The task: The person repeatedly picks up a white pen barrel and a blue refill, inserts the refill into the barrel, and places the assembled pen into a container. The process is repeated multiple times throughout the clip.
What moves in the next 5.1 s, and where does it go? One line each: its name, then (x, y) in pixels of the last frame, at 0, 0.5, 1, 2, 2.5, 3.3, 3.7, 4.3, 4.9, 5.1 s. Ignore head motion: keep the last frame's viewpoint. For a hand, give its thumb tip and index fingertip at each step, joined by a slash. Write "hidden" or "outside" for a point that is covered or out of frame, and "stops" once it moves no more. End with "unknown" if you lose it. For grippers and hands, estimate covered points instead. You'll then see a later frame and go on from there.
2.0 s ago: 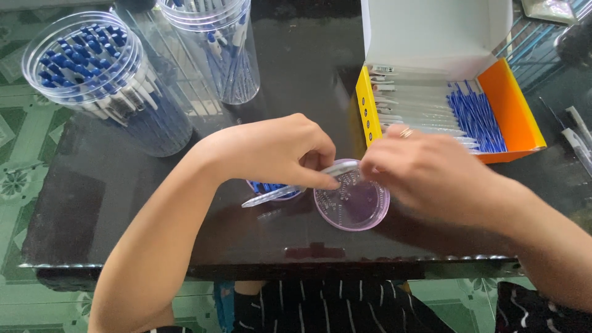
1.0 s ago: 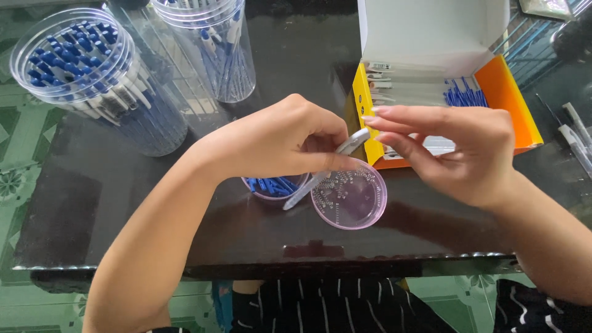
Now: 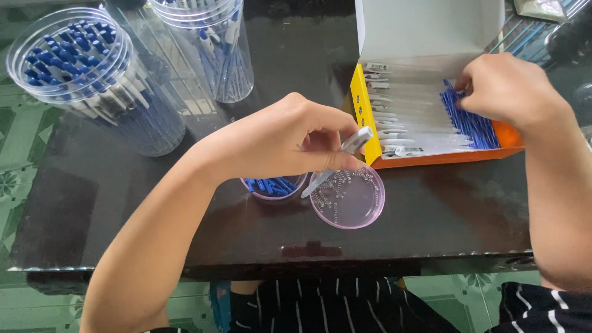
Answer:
white pen barrel: (337, 163) (328, 160) (325, 158) (255, 86) (287, 80) (292, 84) (296, 92) (306, 106) (302, 109) (307, 117)
thin blue ink refill: (455, 102) (471, 35) (446, 87) (303, 17) (325, 53) (332, 62) (331, 76) (350, 88) (346, 96) (347, 108)
blue plastic pen plunger: hidden hidden hidden hidden hidden hidden (285, 141) (407, 73) (409, 76) (384, 98)
left hand: (355, 171)/(354, 153) (355, 166)/(359, 148) (352, 163)/(349, 150) (297, 37)/(311, 14) (320, 74)/(329, 56) (324, 82)/(334, 62) (325, 88)/(332, 77) (339, 106)/(351, 87) (339, 112)/(348, 99) (341, 119)/(351, 111)
right hand: (466, 100)/(462, 90) (510, 9)/(501, 5) (483, 55)/(481, 46) (299, 186)/(289, 176) (258, 194)/(246, 177) (277, 174)/(268, 152) (301, 168)/(289, 159) (397, 71)/(406, 64) (385, 89)/(385, 73) (373, 105)/(369, 89)

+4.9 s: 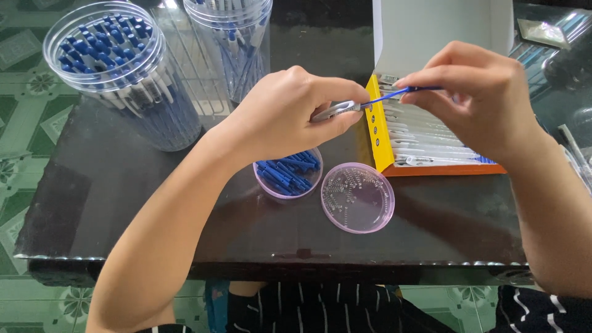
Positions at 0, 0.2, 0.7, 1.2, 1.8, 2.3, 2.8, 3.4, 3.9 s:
white pen barrel: (324, 114) (328, 122) (328, 110) (340, 126) (353, 92) hidden hidden hidden hidden
white pen barrel: hidden hidden hidden hidden hidden hidden hidden (335, 108) (310, 156)
blue plastic pen plunger: (426, 89) (400, 109) (415, 79) (386, 120) (380, 94) hidden hidden hidden hidden
left hand: (360, 118)/(367, 107) (361, 125)/(370, 118) (361, 115)/(372, 98) (369, 139)/(384, 91) (371, 45)/(362, 61) (293, 7)/outside (307, 11)/(313, 0) (354, 82)/(336, 109) (357, 140)/(320, 144)
right hand: (402, 100)/(403, 85) (389, 114)/(386, 99) (429, 81)/(427, 66) (381, 132)/(389, 119) (402, 111)/(405, 88) (439, 99)/(441, 84) (424, 86)/(427, 83) (356, 194)/(367, 190) (357, 210)/(364, 216)

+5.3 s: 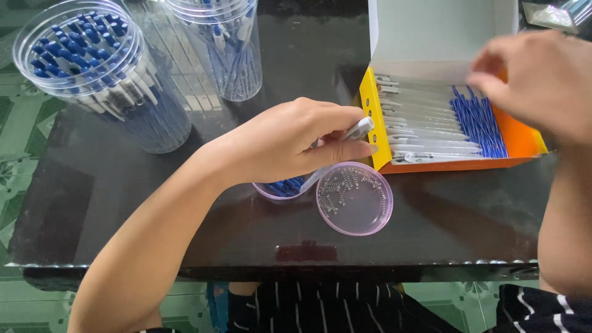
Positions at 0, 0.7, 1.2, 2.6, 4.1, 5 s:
white pen barrel: (333, 157) (325, 169) (324, 168) (328, 105) (324, 103) (314, 124)
thin blue ink refill: hidden (474, 64) (444, 78) (353, 95) (353, 91) hidden
blue plastic pen plunger: hidden hidden hidden hidden (399, 77) (374, 124)
left hand: (367, 154)/(340, 152) (366, 165)/(334, 158) (367, 166)/(334, 161) (340, 112)/(353, 107) (342, 110)/(356, 93) (355, 138)/(368, 107)
right hand: (467, 77)/(479, 76) (486, 49)/(477, 34) (480, 42)/(477, 31) (309, 162)/(307, 161) (412, 77)/(403, 72) (369, 132)/(383, 123)

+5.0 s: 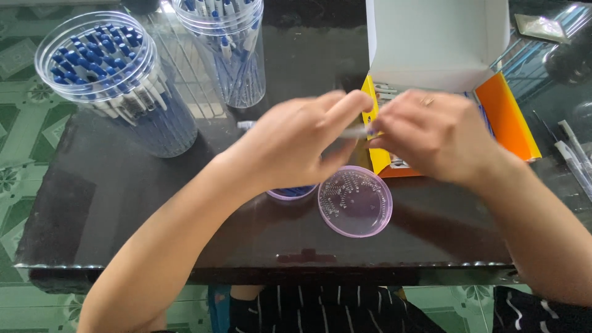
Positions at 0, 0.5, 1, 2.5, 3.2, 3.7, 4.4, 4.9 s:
white pen barrel: hidden hidden hidden (311, 135) (303, 162) (316, 164) (337, 152) (333, 156)
right hand: (368, 138)/(381, 130) (459, 48)/(470, 49) (423, 106)/(415, 101) (346, 196)/(340, 196) (378, 138)/(368, 135) (367, 153)/(376, 117) (425, 91)/(419, 75) (479, 110)/(484, 111)

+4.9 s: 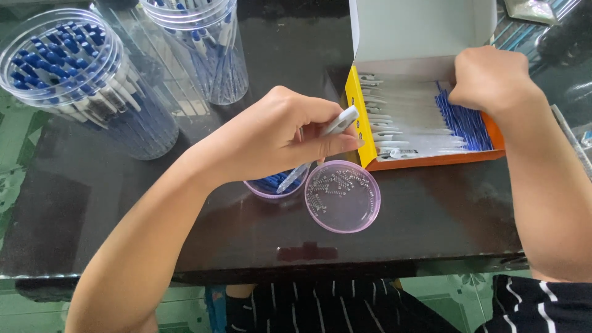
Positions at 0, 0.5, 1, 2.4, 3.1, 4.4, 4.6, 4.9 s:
white pen barrel: (317, 150) (317, 152) (317, 154) (303, 110) (310, 112) (312, 116) (308, 109) (308, 111)
thin blue ink refill: (453, 102) (476, 44) (434, 75) (350, 87) (354, 94) (356, 96) (352, 89) (353, 94)
blue plastic pen plunger: hidden hidden hidden (318, 136) (434, 32) (412, 58) (403, 59) (406, 64)
left hand: (353, 154)/(329, 152) (355, 154)/(313, 151) (354, 160)/(328, 157) (332, 109)/(351, 89) (341, 117)/(353, 94) (344, 119)/(358, 97) (343, 111)/(352, 94) (342, 116)/(355, 98)
right hand: (470, 96)/(476, 97) (472, 18)/(477, 17) (508, 26)/(497, 22) (330, 141)/(322, 129) (423, 48)/(417, 43) (385, 82)/(430, 16) (424, 56)/(405, 14) (410, 50)/(407, 49)

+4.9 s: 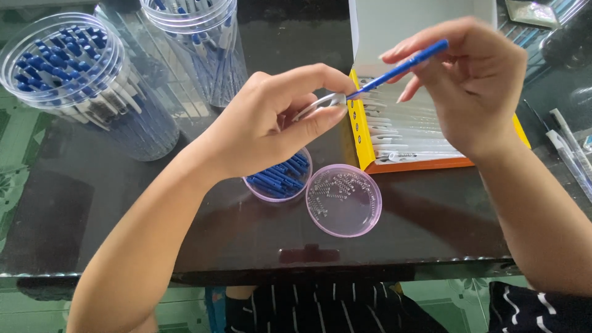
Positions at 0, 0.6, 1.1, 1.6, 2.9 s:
white pen barrel: (307, 112) (304, 111) (305, 117) (330, 130) hidden
blue plastic pen plunger: (405, 66) (403, 70) (397, 86) (376, 119) hidden
left hand: (341, 117)/(354, 99) (337, 114)/(351, 98) (337, 121)/(352, 100) (356, 145)/(374, 102) (261, 9)/outside
right hand: (409, 52)/(406, 51) (432, 57)/(426, 54) (436, 75)/(426, 92) (376, 125)/(383, 121) (385, 98)/(393, 83)

